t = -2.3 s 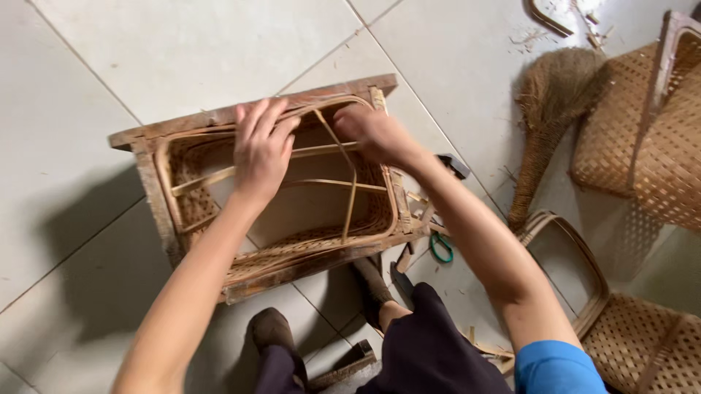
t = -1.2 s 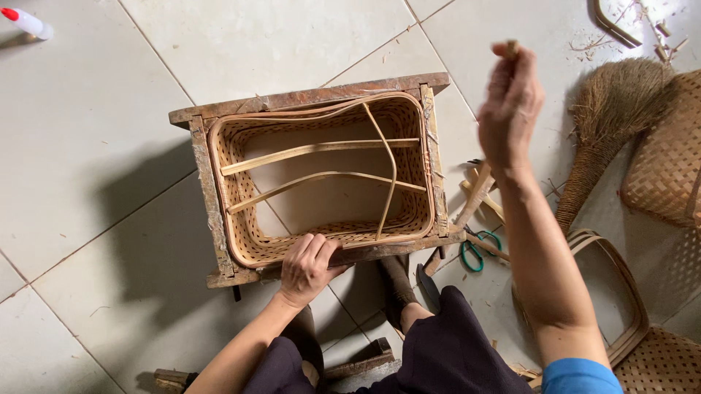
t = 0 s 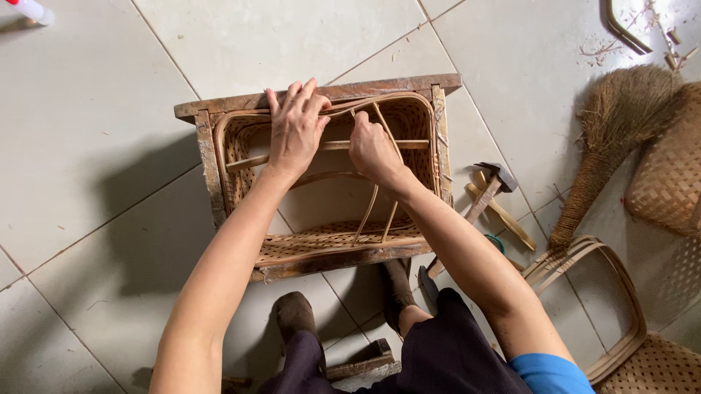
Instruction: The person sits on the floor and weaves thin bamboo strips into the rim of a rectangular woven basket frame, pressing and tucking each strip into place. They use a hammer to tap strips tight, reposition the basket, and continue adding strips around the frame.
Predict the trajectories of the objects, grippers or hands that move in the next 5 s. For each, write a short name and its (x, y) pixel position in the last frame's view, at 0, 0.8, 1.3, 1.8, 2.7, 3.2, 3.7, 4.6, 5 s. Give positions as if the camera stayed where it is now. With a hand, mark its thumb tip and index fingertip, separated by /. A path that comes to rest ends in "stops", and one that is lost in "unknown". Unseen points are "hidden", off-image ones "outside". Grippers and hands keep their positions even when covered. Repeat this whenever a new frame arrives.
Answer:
woven basket in light wooden mold: (326, 177) (328, 179) (334, 177) (332, 177) (333, 182) stops
thin bamboo strip: (506, 219) (506, 219) (506, 219) (506, 219) (503, 216) (569, 183) (341, 191) stops
left hand: (327, 117)/(323, 105) (331, 105)/(325, 102) (283, 122)/(281, 113) (284, 112)/(279, 111) (325, 274)/(316, 250) (341, 276)/(329, 255) (297, 142)/(291, 115) (302, 119)/(294, 119) (297, 121)/(293, 119)
right hand: (357, 127)/(361, 131) (346, 124)/(348, 127) (305, 112)/(304, 69) (309, 114)/(304, 77) (528, 240)/(535, 234) (624, 175)/(617, 175) (334, 107)/(328, 114) (324, 135)/(328, 136) (317, 141)/(320, 132)

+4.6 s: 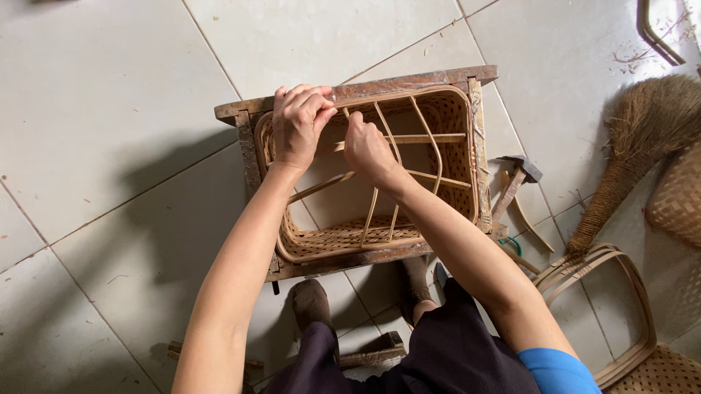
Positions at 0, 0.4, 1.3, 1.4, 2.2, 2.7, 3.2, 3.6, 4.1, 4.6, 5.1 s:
woven basket in light wooden mold: (367, 175) (363, 175) (361, 178) (361, 179) (364, 174) (363, 171) (363, 172) (364, 173) (361, 175) (365, 164) (370, 160)
hammer with wooden handle: (505, 201) (505, 201) (505, 201) (505, 201) (505, 201) (505, 201) (505, 201) (505, 201) (499, 190) (515, 137) (312, 118)
thin bamboo strip: (527, 223) (527, 223) (561, 227) (566, 217) (434, 168) (344, 189) (353, 184) (345, 182) (345, 176) stops
left hand: (333, 109)/(326, 109) (329, 111)/(325, 108) (304, 117)/(302, 112) (304, 116)/(304, 111) (308, 113)/(306, 109) (306, 108)/(308, 107) (307, 113)/(307, 107) (306, 110)/(307, 104) (278, 234)/(255, 193) (282, 227)/(257, 191) (286, 222)/(259, 189)
right hand: (352, 127)/(356, 128) (347, 132)/(350, 124) (624, 238)/(628, 237) (639, 215)/(637, 218) (453, 80)/(455, 51) (339, 102)/(332, 107) (327, 127)/(332, 120) (326, 146)/(328, 124) (479, 188)/(501, 178) (500, 145)/(502, 132) (329, 130)/(309, 97)

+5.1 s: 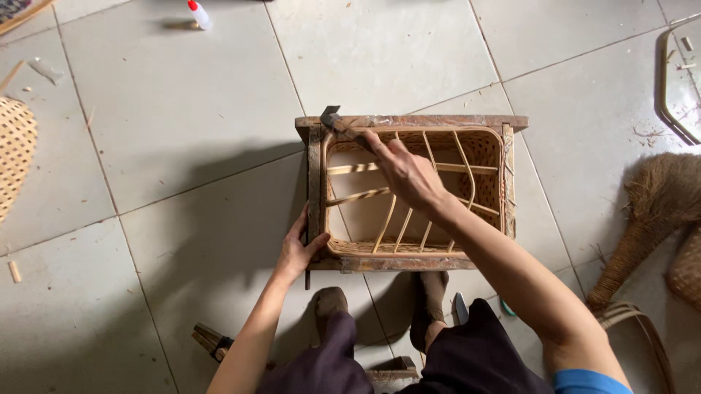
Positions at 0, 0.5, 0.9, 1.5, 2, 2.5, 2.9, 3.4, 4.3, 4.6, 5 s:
woven basket in light wooden mold: (412, 192) (407, 194) (400, 198) (399, 201) (398, 197) (403, 194) (407, 192) (408, 188) (408, 187) (405, 188) (399, 194)
hammer with wooden handle: (372, 146) (449, 150) (514, 157) (531, 210) (524, 303) (476, 303) (447, 301) (417, 282) (418, 280) (456, 285) (516, 298)
left hand: (328, 235)/(308, 203) (326, 235)/(306, 204) (320, 241)/(302, 208) (318, 243)/(302, 211) (320, 242)/(303, 209) (323, 239)/(304, 206) (325, 236)/(306, 204) (301, 218)/(304, 205) (305, 228)/(300, 211) (356, 271)/(366, 251) (351, 278)/(365, 255)
right hand: (382, 159)/(371, 130) (454, 168)/(452, 134) (514, 179)/(524, 149) (523, 225)/(541, 196) (520, 321)/(532, 296) (495, 322)/(494, 294) (464, 310)/(458, 284) (434, 298)/(410, 272) (437, 302)/(413, 273) (466, 311)/(454, 279) (510, 320)/(525, 294)

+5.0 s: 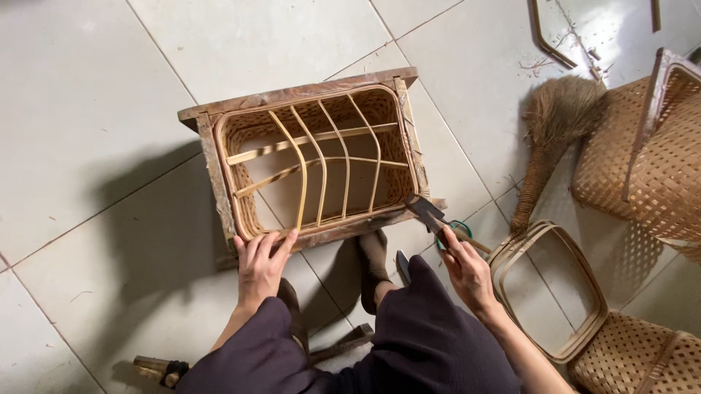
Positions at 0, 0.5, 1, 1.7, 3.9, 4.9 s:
woven basket in light wooden mold: (314, 164) (312, 165) (312, 164) (316, 162) outside outside
hammer with wooden handle: (444, 235) (444, 204) (432, 240) (432, 164) hidden (419, 0)
left hand: (289, 258)/(295, 232) (287, 259)/(293, 232) (285, 260)/(293, 233) (291, 254)/(294, 227) (130, 317)/(209, 258) (252, 171)/(213, 139)
right hand: (442, 256)/(448, 229) (446, 223)/(455, 194) (428, 257)/(437, 231) (435, 184)/(445, 155) (429, 226)/(436, 211) (417, 9)/(415, 21)

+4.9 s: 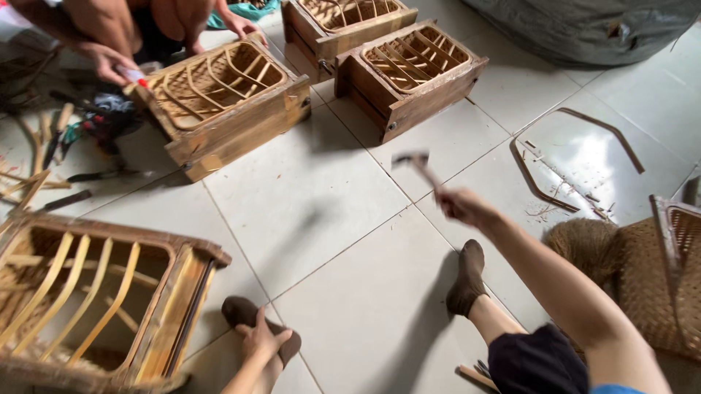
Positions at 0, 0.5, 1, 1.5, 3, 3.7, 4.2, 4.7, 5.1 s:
woven basket in dark wooden mold: (414, 77) (414, 77) (408, 97) (416, 219) (366, 275) (386, 337) outside (392, 387) (390, 384)
hammer with wooden handle: (434, 184) (423, 120) (432, 151) (428, 310) (589, 311) (532, 317) (515, 311) stops
bunch of curved bamboo strips: (416, 59) (416, 59) (416, 59) (416, 59) (416, 59) (416, 59) outside (385, 340) (385, 310)
left hand: (295, 330)/(261, 300) (287, 348)/(257, 324) (291, 333)/(263, 308) (380, 320)/(364, 275) (373, 361)/(371, 333) outside/(398, 381) outside (345, 389)/(307, 364) (340, 383)/(308, 361)
right hand: (433, 190)/(433, 198) (414, 136)/(417, 138) (424, 178)/(428, 178) (427, 369)/(433, 355) (604, 365)/(621, 343) (591, 373)/(588, 364) outside (330, 379)/(347, 363) (324, 351)/(333, 333)

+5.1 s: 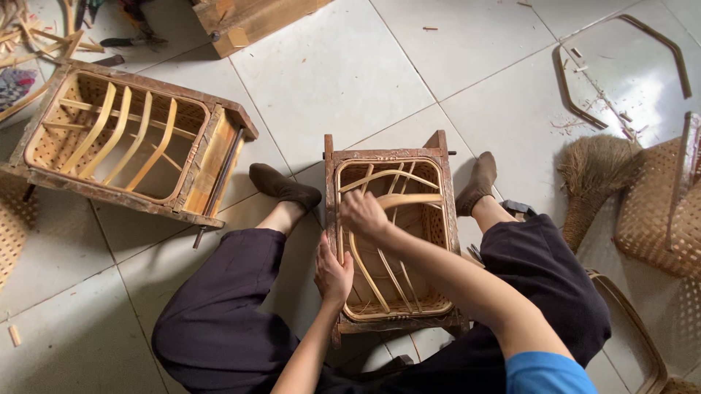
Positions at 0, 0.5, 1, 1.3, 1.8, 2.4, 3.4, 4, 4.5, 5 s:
woven basket in dark wooden mold: (392, 235) (396, 235) (394, 235) (395, 236) (401, 232) stops
bunch of curved bamboo strips: (394, 200) (403, 176) (430, 245) (419, 221) (438, 219) (431, 202) (435, 233) (454, 237) (452, 228) (455, 227)
left hand: (348, 252)/(322, 231) (347, 252)/(323, 231) (350, 250)/(324, 230) (349, 250)/(323, 229) (350, 249)/(326, 227) (351, 238)/(327, 216) (353, 252)/(328, 230) stops
right hand: (336, 222)/(346, 210) (345, 194)/(348, 181) (392, 212)/(391, 217) (403, 161)/(405, 175) (412, 166)/(411, 174) (395, 159)/(411, 163) (408, 177)/(404, 178) (415, 193)/(417, 188) (410, 184)/(416, 184) (411, 186)/(414, 188)

